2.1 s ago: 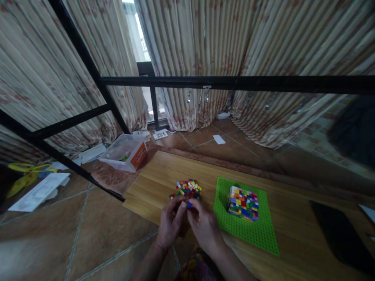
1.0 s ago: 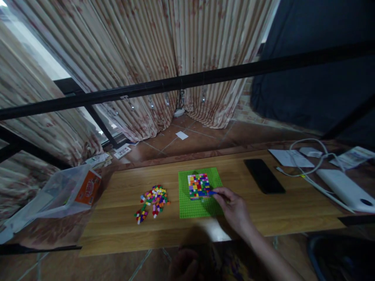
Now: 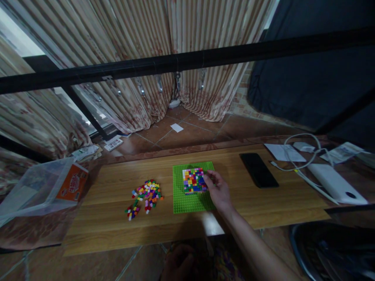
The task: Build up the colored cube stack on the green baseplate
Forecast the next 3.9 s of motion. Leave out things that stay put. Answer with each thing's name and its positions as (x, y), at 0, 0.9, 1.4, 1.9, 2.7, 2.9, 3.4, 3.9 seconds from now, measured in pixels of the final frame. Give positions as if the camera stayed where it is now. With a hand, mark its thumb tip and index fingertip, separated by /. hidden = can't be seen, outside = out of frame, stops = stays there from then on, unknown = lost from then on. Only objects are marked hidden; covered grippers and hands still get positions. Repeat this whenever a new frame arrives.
right hand: (204, 176)/(205, 173) (200, 177)/(201, 174) (199, 175)/(200, 177) (197, 175)/(200, 176) (175, 241)/(174, 233) (174, 239)/(174, 230) (169, 238)/(170, 239) (158, 204)/(155, 207)

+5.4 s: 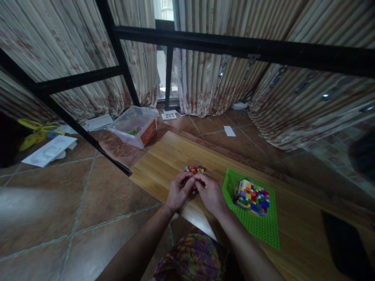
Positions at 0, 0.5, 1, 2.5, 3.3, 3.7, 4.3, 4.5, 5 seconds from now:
left hand: (195, 180)/(195, 177) (186, 175)/(187, 175) (185, 177)/(189, 174) (190, 176)/(192, 176) (188, 176)/(190, 178) (186, 174)/(188, 173) (189, 175)/(192, 174) (186, 174)/(188, 172) (185, 174)/(185, 167)
right hand: (196, 181)/(190, 181) (197, 180)/(194, 180) (195, 176)/(189, 177) (194, 178)/(191, 180) (193, 184)/(190, 185) (209, 183)/(206, 182) (213, 185)/(208, 183) (217, 191)/(211, 188) (213, 190)/(208, 183)

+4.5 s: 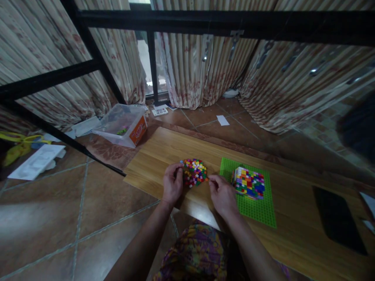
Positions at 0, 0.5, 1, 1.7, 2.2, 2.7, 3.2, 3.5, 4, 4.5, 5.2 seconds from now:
small light blue cube: (182, 163) hidden hidden hidden (176, 163) (183, 164) (214, 179) (236, 177) (247, 175) (241, 174) hidden
pile of loose colored cubes: (194, 172) (194, 172) (194, 172) (185, 175) (184, 176) (189, 174) stops
left hand: (180, 169)/(182, 166) (178, 169)/(178, 162) (177, 171)/(175, 161) (180, 164)/(184, 165) (175, 165)/(177, 166) (183, 166)/(183, 166) (215, 181)/(213, 180) (234, 179)/(238, 177) (244, 176)/(247, 176) (241, 173)/(238, 166) (243, 173)/(238, 166)
right hand: (213, 182)/(207, 179) (208, 181)/(203, 175) (206, 183)/(202, 177) (184, 170)/(184, 159) (187, 173)/(186, 164) (191, 169)/(187, 162) (236, 201)/(228, 197) (285, 221)/(278, 214) (297, 219)/(288, 213) (295, 218)/(286, 213) (293, 219)/(284, 213)

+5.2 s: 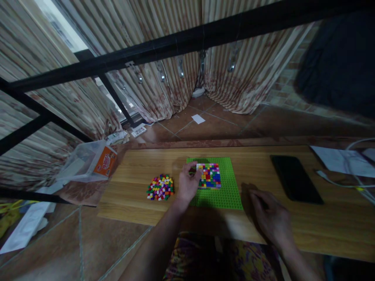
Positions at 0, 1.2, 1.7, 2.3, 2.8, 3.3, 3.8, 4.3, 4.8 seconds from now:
left hand: (201, 170)/(198, 164) (148, 202)/(150, 198) (148, 201)/(151, 197) (168, 193)/(171, 193) (194, 176)/(196, 175) (202, 172)/(197, 175) (197, 169)/(196, 175) stops

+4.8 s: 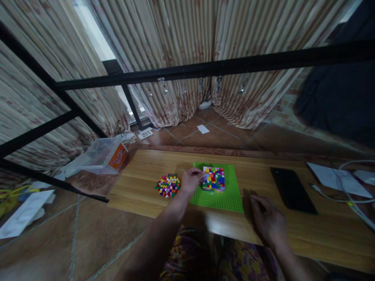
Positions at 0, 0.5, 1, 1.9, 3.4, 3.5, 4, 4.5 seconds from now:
left hand: (207, 171)/(203, 175) (184, 189)/(185, 189) (170, 191)/(176, 187) (207, 182)/(211, 181) (215, 177)/(217, 178) (215, 177)/(217, 179) (215, 181)/(220, 182) (207, 186)/(212, 179)

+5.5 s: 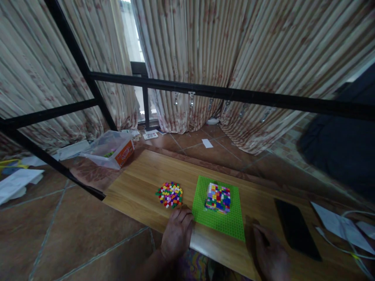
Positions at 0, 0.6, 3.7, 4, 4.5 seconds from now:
left hand: (189, 223)/(198, 219) (190, 224)/(197, 220) (164, 183)/(168, 183) (165, 183)/(167, 185) (180, 191)/(182, 192)

